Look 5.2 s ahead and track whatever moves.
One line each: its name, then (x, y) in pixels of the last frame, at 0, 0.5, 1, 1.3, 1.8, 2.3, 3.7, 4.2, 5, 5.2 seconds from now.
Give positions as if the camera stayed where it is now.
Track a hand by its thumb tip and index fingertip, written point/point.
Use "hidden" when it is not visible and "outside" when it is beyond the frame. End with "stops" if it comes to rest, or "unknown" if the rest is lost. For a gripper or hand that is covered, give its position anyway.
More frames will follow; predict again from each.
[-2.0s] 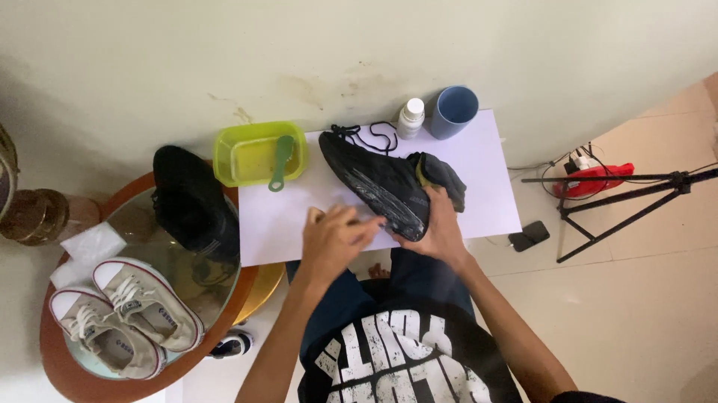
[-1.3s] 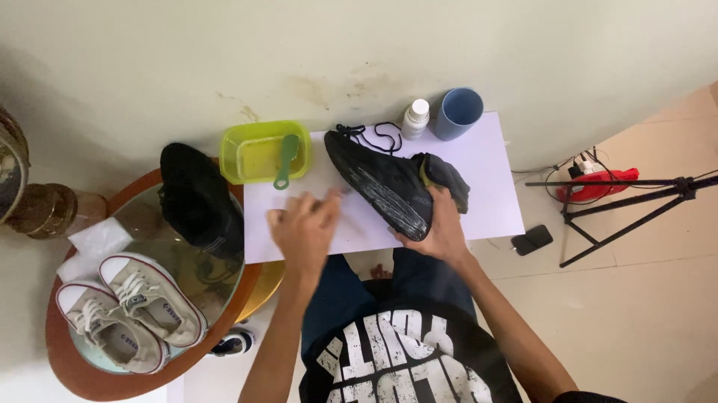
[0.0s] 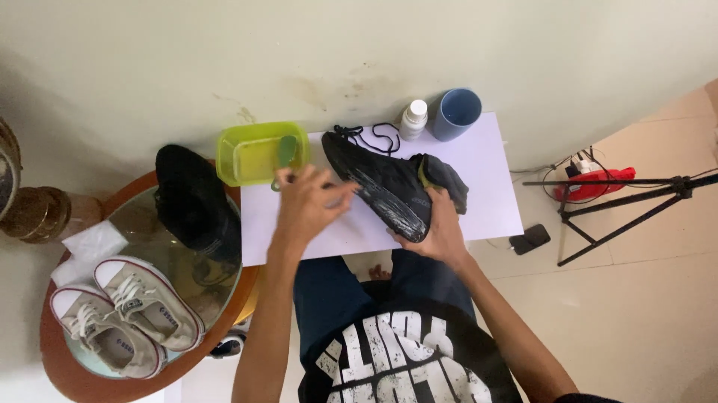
black sneaker: (381, 187) (381, 185) (381, 184) (381, 186) (380, 184) (380, 185) (380, 186) (379, 189) (367, 193) (364, 193)
dark toothbrush: (330, 186) (342, 218) (348, 225) (351, 230) (358, 228) (353, 220) (310, 192) (299, 175) (326, 193) (325, 203)
left hand: (350, 196)/(354, 192) (366, 222)/(362, 218) (373, 225)/(370, 227) (377, 230)/(373, 231) (381, 233)/(385, 224) (376, 221)/(372, 224) (334, 186)/(334, 184) (306, 180)/(311, 164) (329, 192)/(331, 169) (332, 201)/(334, 180)
right hand: (394, 242)/(422, 187) (394, 242)/(425, 187) (394, 239)/(425, 186) (393, 240)/(422, 187) (391, 242)/(421, 187) (393, 241)/(418, 189) (391, 240)/(422, 189) (389, 257)/(419, 198) (357, 262)/(382, 229) (368, 256)/(364, 232)

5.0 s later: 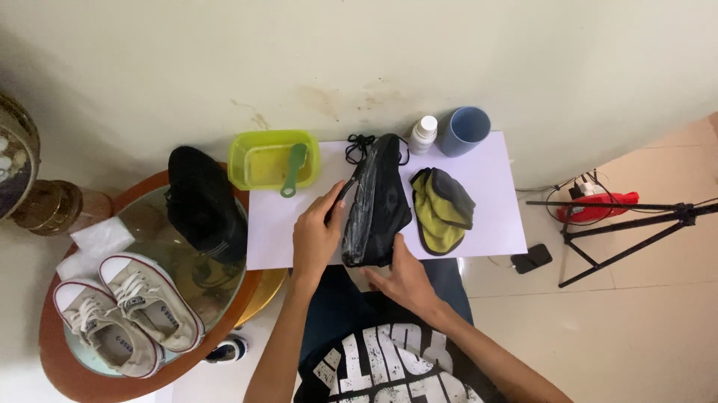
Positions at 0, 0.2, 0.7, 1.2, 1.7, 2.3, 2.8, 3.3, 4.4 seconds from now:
black sneaker: (376, 204) (374, 204) (371, 212) (374, 212) (363, 214) (359, 216) (357, 218) stops
dark toothbrush: (337, 201) (336, 211) (367, 184) (365, 188) (353, 186) (382, 172) (386, 172) (392, 173) (327, 204)
left hand: (340, 201)/(343, 178) (343, 210)/(345, 189) (364, 191)/(373, 174) (362, 197)/(374, 176) (352, 188)/(366, 179) (377, 176)/(389, 178) (375, 172)/(385, 175) (380, 173)/(387, 174) (323, 206)/(341, 198)
right hand: (363, 272)/(389, 241) (374, 267)/(371, 242) (346, 275)/(357, 281) (408, 194)/(414, 142) (403, 187)/(400, 162) (401, 192)/(398, 173) (399, 193)/(397, 175) stops

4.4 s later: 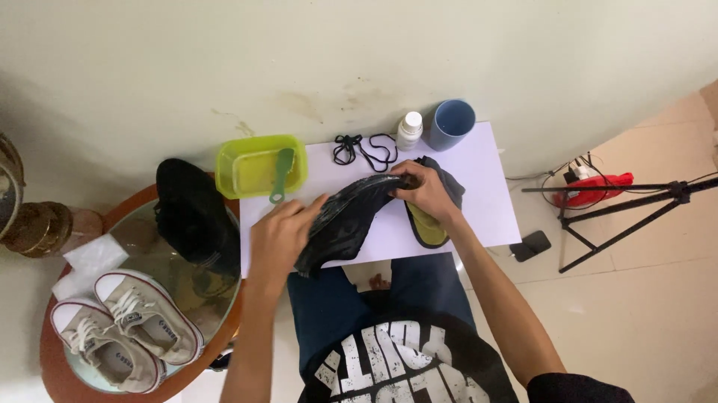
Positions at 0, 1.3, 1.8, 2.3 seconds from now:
dark toothbrush: (314, 209) (353, 187) (349, 188) (365, 180)
left hand: (309, 211)/(327, 202) (354, 193)/(365, 194) (351, 194)/(361, 196) (357, 190)/(374, 175)

